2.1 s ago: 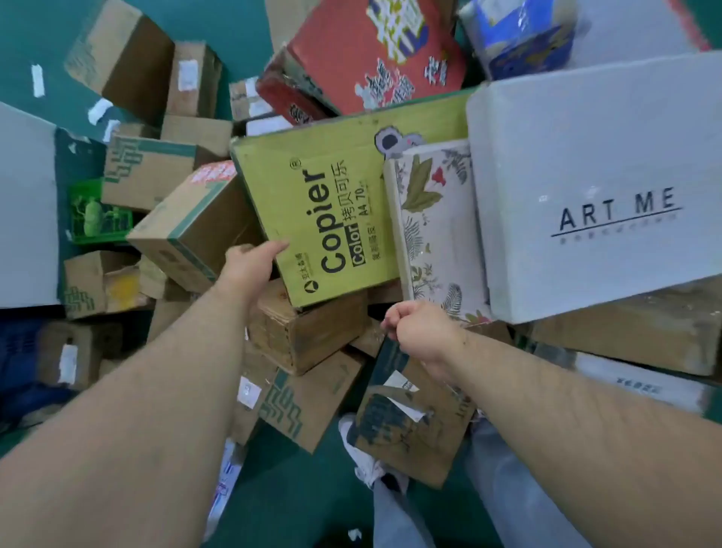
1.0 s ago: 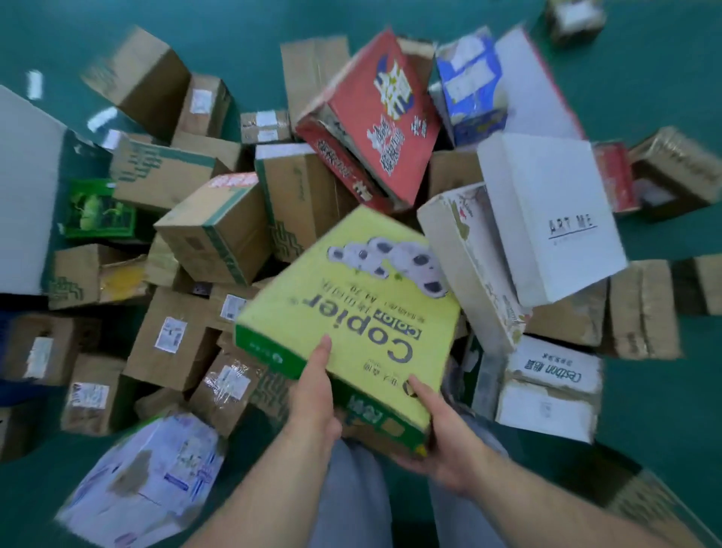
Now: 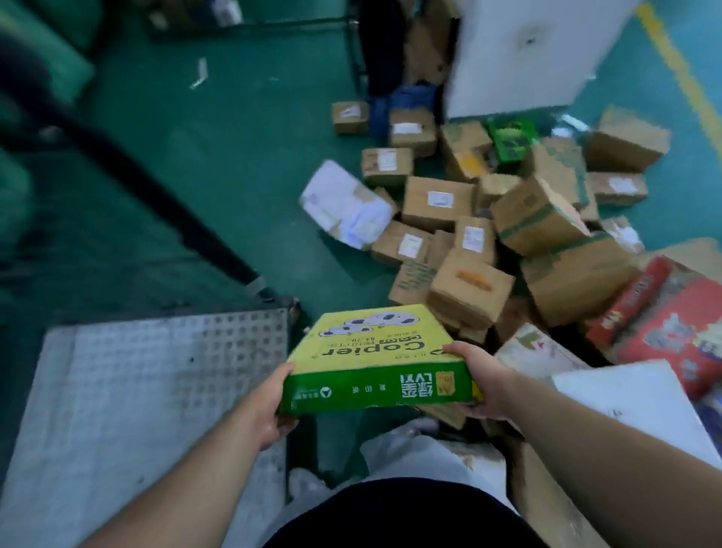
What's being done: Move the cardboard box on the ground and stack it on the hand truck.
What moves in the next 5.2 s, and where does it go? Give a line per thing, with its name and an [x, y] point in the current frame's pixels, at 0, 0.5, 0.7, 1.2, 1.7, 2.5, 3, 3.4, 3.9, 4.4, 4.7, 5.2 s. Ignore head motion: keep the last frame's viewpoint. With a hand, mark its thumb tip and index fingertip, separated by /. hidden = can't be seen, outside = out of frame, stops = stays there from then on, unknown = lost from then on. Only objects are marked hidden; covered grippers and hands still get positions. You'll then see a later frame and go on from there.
yellow-green Copier paper box: [376, 356] [95, 540] outside outside stops
white floral box: [539, 356] [539, 356] [539, 356] [539, 356] [539, 356] [539, 356] [539, 356] [532, 395] [520, 386] [422, 406] [341, 408] outside
left hand: [298, 367]/[304, 383] outside outside outside [91, 488]/[101, 501] [509, 383]/[505, 400] [528, 401]/[515, 409] [499, 400]/[494, 404] [491, 369]/[479, 383] [409, 379]/[401, 393] [313, 449]/[315, 478] outside
right hand: [445, 353]/[442, 372] [168, 461]/[195, 466] outside outside [171, 456]/[173, 464] [554, 411]/[537, 413] [528, 456]/[514, 453] [515, 414]/[504, 421] [515, 407]/[500, 410] [482, 435]/[472, 459] [394, 427]/[392, 439] outside

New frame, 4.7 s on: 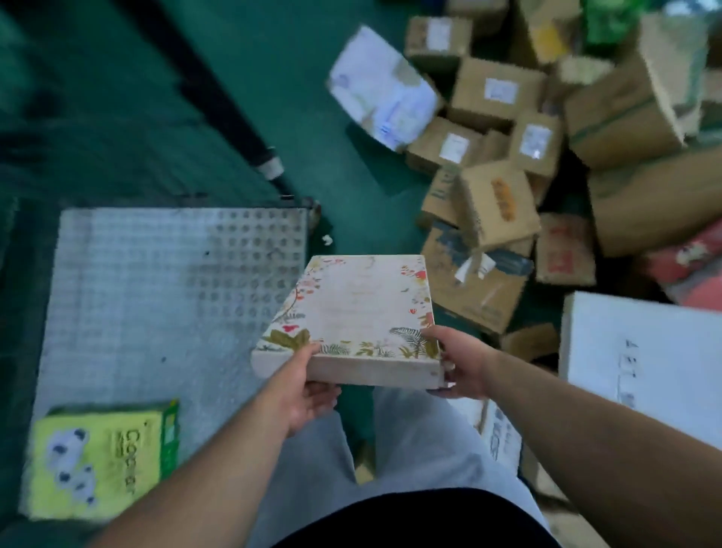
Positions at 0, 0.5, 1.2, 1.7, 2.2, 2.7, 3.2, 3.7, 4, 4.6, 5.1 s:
white floral box: [359, 314] [142, 432] [72, 489] stops
white ART ME box: [645, 367] [645, 367] [645, 367] [645, 367] [645, 367] [645, 367] [645, 367] [667, 399] [651, 392] [604, 361] [547, 323]
left hand: [328, 347]/[328, 377] outside/[100, 541] outside [243, 361]/[253, 364] [553, 347]/[553, 359] [612, 376]/[596, 382] [597, 331]/[580, 328] [590, 317]/[584, 297] [595, 317]/[587, 303] [562, 314]/[547, 314] [501, 328]/[493, 334]
right hand: [420, 334]/[416, 347] [81, 453]/[113, 438] [59, 520]/[81, 515] [317, 345]/[317, 347] [640, 371]/[614, 369] [663, 463]/[644, 453] [601, 444]/[586, 434] [583, 452]/[582, 466] [583, 446]/[572, 452] [601, 437]/[573, 434] [595, 375]/[569, 399]

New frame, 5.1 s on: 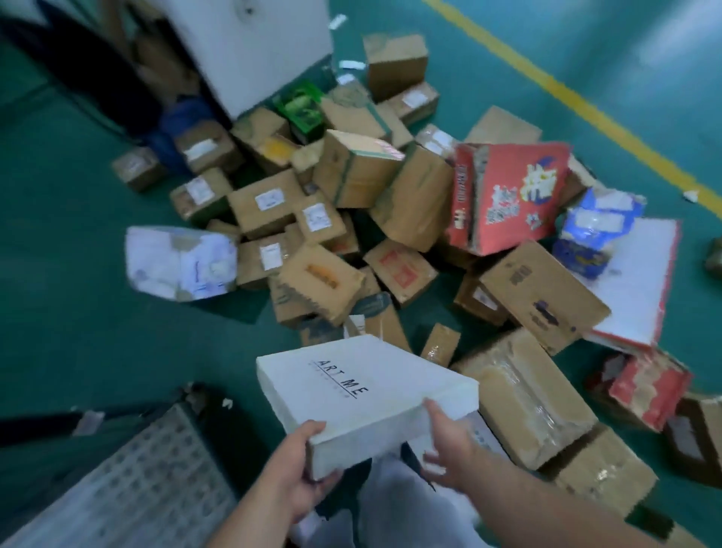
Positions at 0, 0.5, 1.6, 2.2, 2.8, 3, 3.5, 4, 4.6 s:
white ART ME box: [361, 393] [212, 497] outside stops
left hand: [330, 429]/[335, 434] outside outside outside [351, 366]/[357, 375] [366, 326]/[369, 336] [383, 280]/[383, 292] [457, 192]/[445, 208] [512, 153]/[485, 169]
right hand: [425, 398]/[433, 424] [188, 495]/[216, 488] outside [260, 477]/[260, 490] [447, 373]/[443, 380] [444, 354]/[435, 358] [466, 328]/[456, 334] [498, 258]/[488, 260] [522, 228]/[514, 231]

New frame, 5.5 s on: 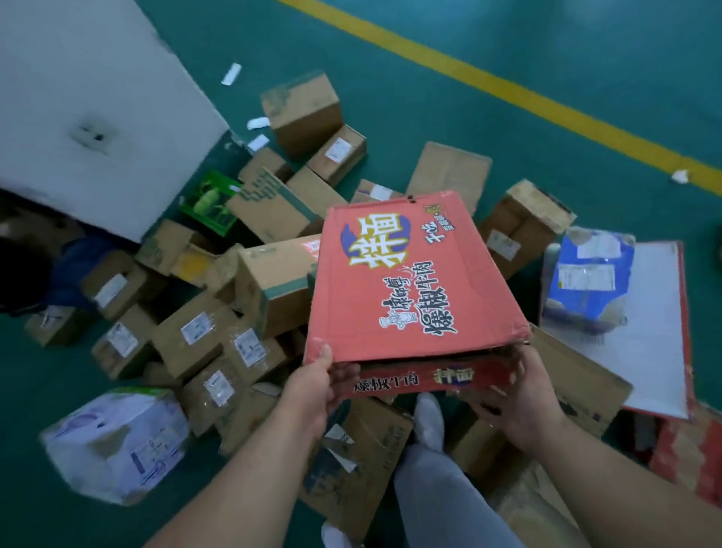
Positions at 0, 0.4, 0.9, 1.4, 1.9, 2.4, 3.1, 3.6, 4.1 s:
red noodle carton: [412, 288] [316, 399] outside outside outside outside outside stops
left hand: [329, 347]/[349, 363] outside outside outside unknown
right hand: [507, 337]/[484, 344] [407, 518]/[399, 503] outside outside outside unknown

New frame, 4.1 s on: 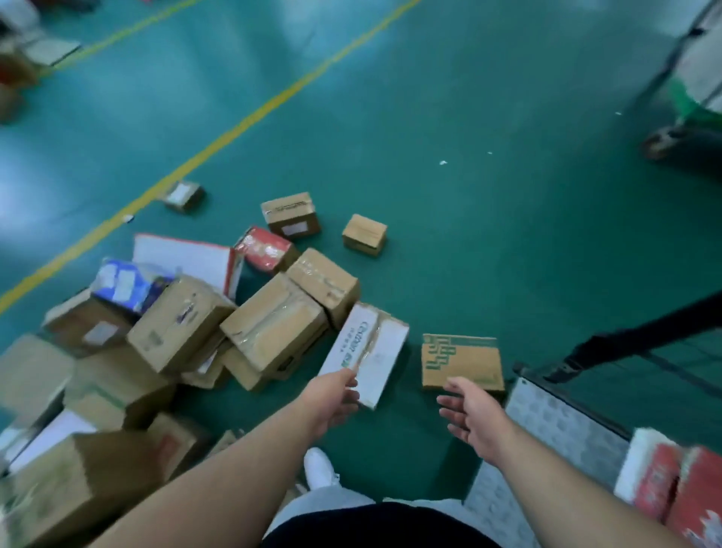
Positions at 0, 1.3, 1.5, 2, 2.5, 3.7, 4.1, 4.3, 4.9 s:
orange BIG noodle carton with white underside: [190, 262] [190, 262] [190, 262] [190, 262] [190, 262] [183, 242] [140, 234] [162, 230] [72, 207]
left hand: [352, 374]/[359, 389] [87, 301]/[94, 309] [85, 292]/[90, 297] [25, 272]/[24, 279] [86, 254]/[91, 262] [199, 223]/[202, 245] [158, 212]/[162, 225] [122, 203]/[133, 222] [33, 227]/[56, 235]
right hand: [449, 383]/[439, 391] [154, 248]/[160, 259] [138, 242]/[145, 254] [82, 243]/[92, 253] [149, 233]/[151, 239] [223, 244]/[226, 243] [153, 235]/[151, 235] [112, 240]/[120, 243] [63, 167]/[69, 169]

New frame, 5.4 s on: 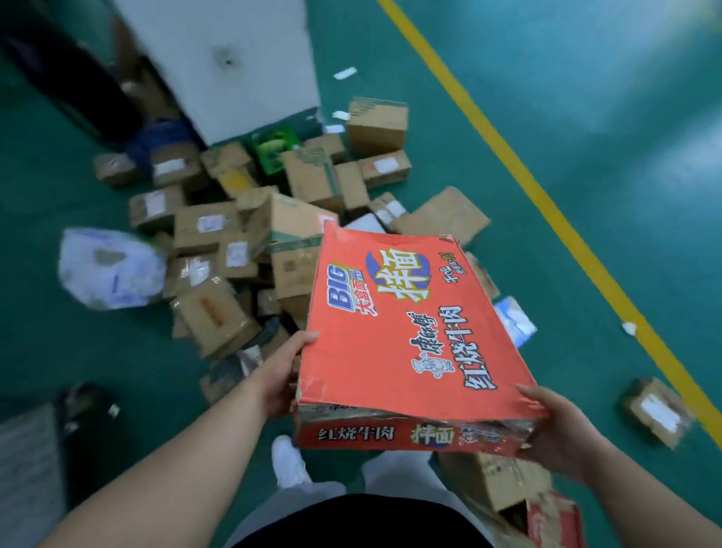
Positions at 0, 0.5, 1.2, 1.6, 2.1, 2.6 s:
orange BIG noodle carton with white underside: [406, 333] [119, 406] outside outside outside outside
left hand: [327, 336]/[332, 364] outside/[13, 507] outside outside outside outside
right hand: [517, 392]/[493, 396] [167, 383]/[179, 395] outside outside outside outside

